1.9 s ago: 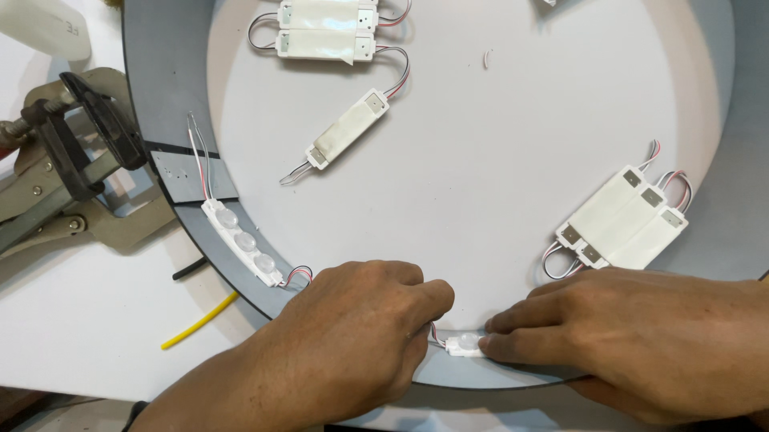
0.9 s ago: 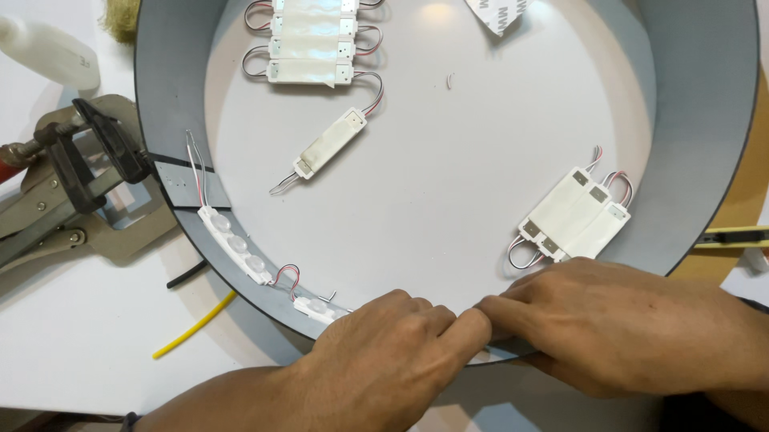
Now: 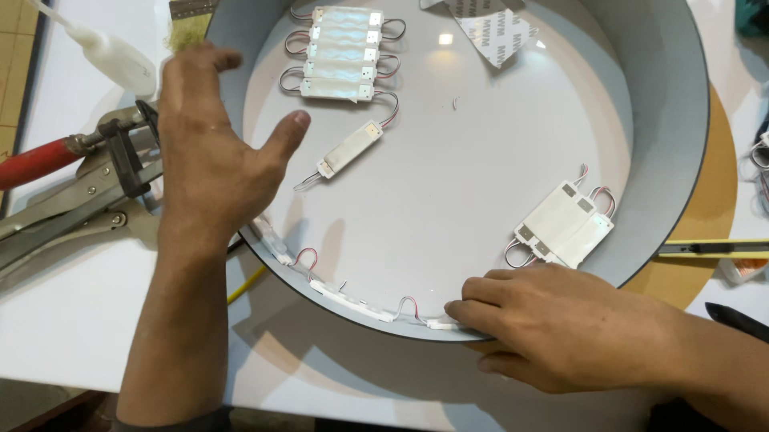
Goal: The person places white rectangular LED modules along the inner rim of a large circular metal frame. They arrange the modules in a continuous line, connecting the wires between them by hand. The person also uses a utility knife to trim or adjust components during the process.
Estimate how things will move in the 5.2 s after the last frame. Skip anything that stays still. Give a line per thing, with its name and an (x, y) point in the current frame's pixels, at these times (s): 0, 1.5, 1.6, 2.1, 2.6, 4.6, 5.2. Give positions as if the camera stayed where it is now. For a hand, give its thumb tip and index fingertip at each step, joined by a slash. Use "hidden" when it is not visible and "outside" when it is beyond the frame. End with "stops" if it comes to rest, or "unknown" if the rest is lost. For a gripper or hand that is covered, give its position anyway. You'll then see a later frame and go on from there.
large circular metal frame: (447, 132) (412, 56) (412, 63) (414, 55) (410, 50) (363, 36) (434, 51)
string of white LED modules: (564, 226) (532, 151) (530, 152) (539, 154) (537, 149) (517, 140) (548, 146)
left hand: (300, 114)/(236, 58) outside outside outside outside outside outside
right hand: (480, 371)/(463, 325) (393, 219)/(402, 248) (384, 223)/(404, 254) (444, 222)/(434, 255) (438, 250)/(424, 251) (676, 152)/(740, 121) (403, 228)/(411, 231)

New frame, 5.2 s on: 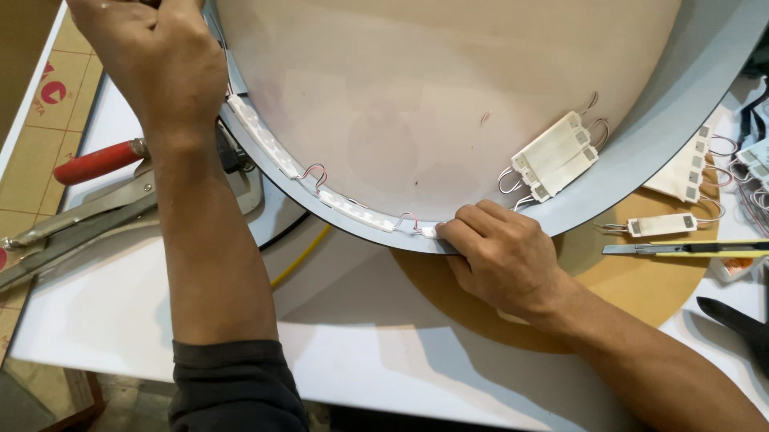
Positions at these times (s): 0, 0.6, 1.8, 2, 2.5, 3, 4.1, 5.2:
large circular metal frame: (451, 90) (451, 84) (449, 92) (447, 86) (441, 92) (421, 82) (420, 83) (450, 114)
string of white LED modules: (555, 156) (555, 154) (551, 151) (549, 150) (545, 156) (540, 158) (545, 167) (534, 194)
left hand: outside/(117, 24) (239, 47)/(216, 71) (180, 1)/(139, 16) outside/(132, 3) outside/(140, 24) outside (204, 25)/outside (264, 110)/(257, 111)
right hand: (443, 240)/(452, 242) (451, 227)/(455, 242) (451, 227)/(451, 242) (451, 230)/(451, 242) (475, 232)/(466, 241) (454, 230)/(445, 251) (440, 249)/(463, 195) (549, 172)/(538, 169)

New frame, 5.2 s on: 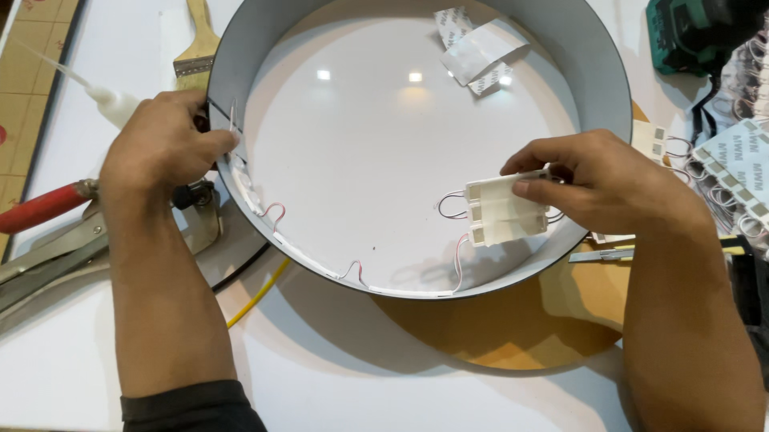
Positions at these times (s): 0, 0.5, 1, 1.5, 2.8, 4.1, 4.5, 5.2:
large circular metal frame: (418, 132) (434, 114) stops
string of white LED modules: (507, 208) (500, 195) (471, 174) (466, 188) (469, 185) (489, 186) (475, 197) (489, 203)
left hand: (227, 139)/(221, 140) (300, 71)/(268, 31) (446, 207)/(458, 166) (433, 209)/(447, 194) (447, 208)/(433, 195) (259, 93)/(207, 63) (441, 216)/(424, 189) (249, 109)/(247, 115)
right hand: (520, 185)/(509, 182) (525, 176)/(513, 157) (514, 177)/(516, 146) (503, 198)/(497, 182) (496, 198)/(485, 200) (523, 210)/(520, 174) (511, 220)/(490, 183) (508, 225)/(508, 217)

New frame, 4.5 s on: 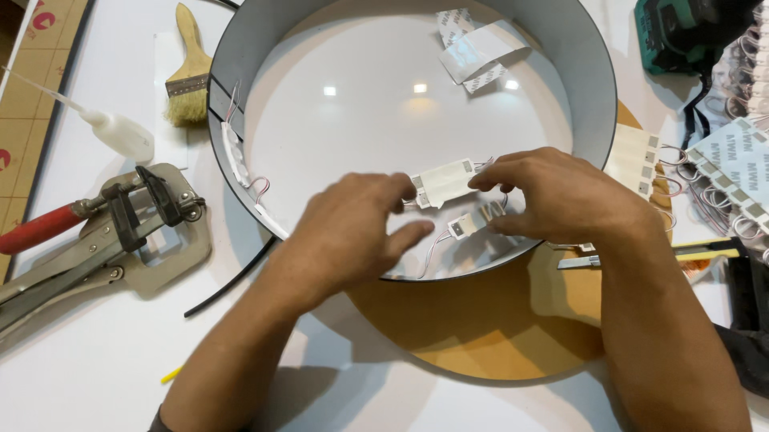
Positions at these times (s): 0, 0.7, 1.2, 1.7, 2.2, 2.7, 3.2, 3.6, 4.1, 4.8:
large circular metal frame: (412, 120) (410, 120) (399, 108) (362, 109) (368, 109) (370, 108) (369, 106) (381, 118) (384, 127) (394, 128)
string of white LED modules: (460, 202) (473, 208) (475, 205) (429, 234) (423, 240) (410, 246) (405, 245) (411, 253) (421, 264) (420, 260)
left hand: (422, 223)/(407, 196) (234, 124)/(233, 129) (194, 99)/(184, 47) (89, 48)/(59, 6) (81, 21)/(61, 13) (80, 16)/(64, 13) (85, 2)/(75, 9) (100, 30)/(83, 24) (131, 50)/(118, 34) (126, 30)/(117, 29)
right hand: (495, 225)/(475, 188) (492, 229)/(492, 221) (503, 232)/(499, 210) (443, 259)/(462, 254) (433, 261)/(457, 265) (417, 267)/(432, 269) (414, 274)/(420, 272) (422, 274)/(423, 282) (456, 332)/(426, 280) (471, 302)/(431, 279)

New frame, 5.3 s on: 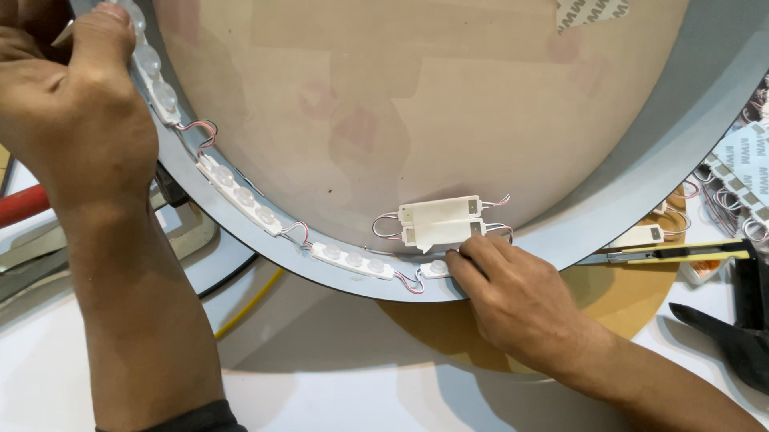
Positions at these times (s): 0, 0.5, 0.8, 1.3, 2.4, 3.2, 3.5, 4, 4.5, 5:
large circular metal frame: (427, 110) (424, 107) (432, 110) (412, 104) (389, 86) (410, 87) (407, 85) (397, 82) (424, 100) (454, 127)
string of white LED modules: (441, 245) (435, 243) (437, 242) (435, 238) (428, 228) (434, 227) (437, 218) (450, 216) (497, 174) (492, 194)
left hand: (119, 2)/outside outside outside outside (56, 1)/outside outside outside outside (179, 53)/outside (268, 59)/(245, 19)
right hand: (481, 270)/(451, 258) (471, 268)/(452, 262) (459, 266)/(450, 264) (464, 259)/(454, 271) (479, 248)/(452, 256) (459, 293)/(443, 248) (478, 223)/(473, 190) (487, 197)/(493, 196) (545, 178)/(538, 151) (538, 173)/(526, 169)

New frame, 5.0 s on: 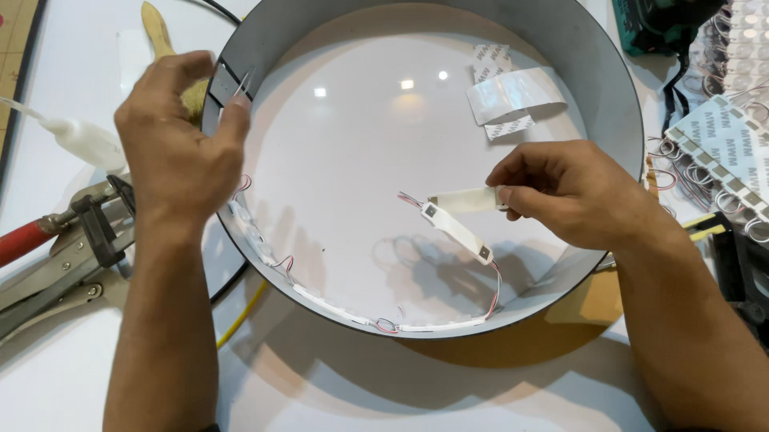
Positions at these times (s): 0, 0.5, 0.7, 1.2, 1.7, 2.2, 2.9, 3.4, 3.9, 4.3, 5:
large circular metal frame: (423, 156) (421, 152) (421, 152) (421, 152) (426, 154) (415, 145) stops
string of white LED modules: (461, 216) (506, 201) (530, 205) (507, 205) (498, 221) (474, 231) (498, 225) (497, 225) (493, 236) (487, 224) (487, 234)
left hand: (246, 99)/(225, 66) (517, 329)/(484, 280) (547, 334)/(511, 280) (497, 301)/(484, 245) (234, 148)/(172, 140) (213, 138)/(210, 140) (217, 147)/(204, 130) (455, 265)/(448, 244) (463, 269)/(453, 268) (464, 274)/(453, 263) (432, 266)/(431, 268)
right hand: (502, 195)/(491, 192) (566, 134)/(561, 128) (589, 123)/(586, 115) (593, 101)/(593, 101) (573, 115)/(588, 85) (497, 245)/(455, 217) (497, 245)/(494, 215) (495, 240)/(499, 209) (507, 230)/(502, 216) (502, 204)/(517, 207) (510, 238)/(481, 209)

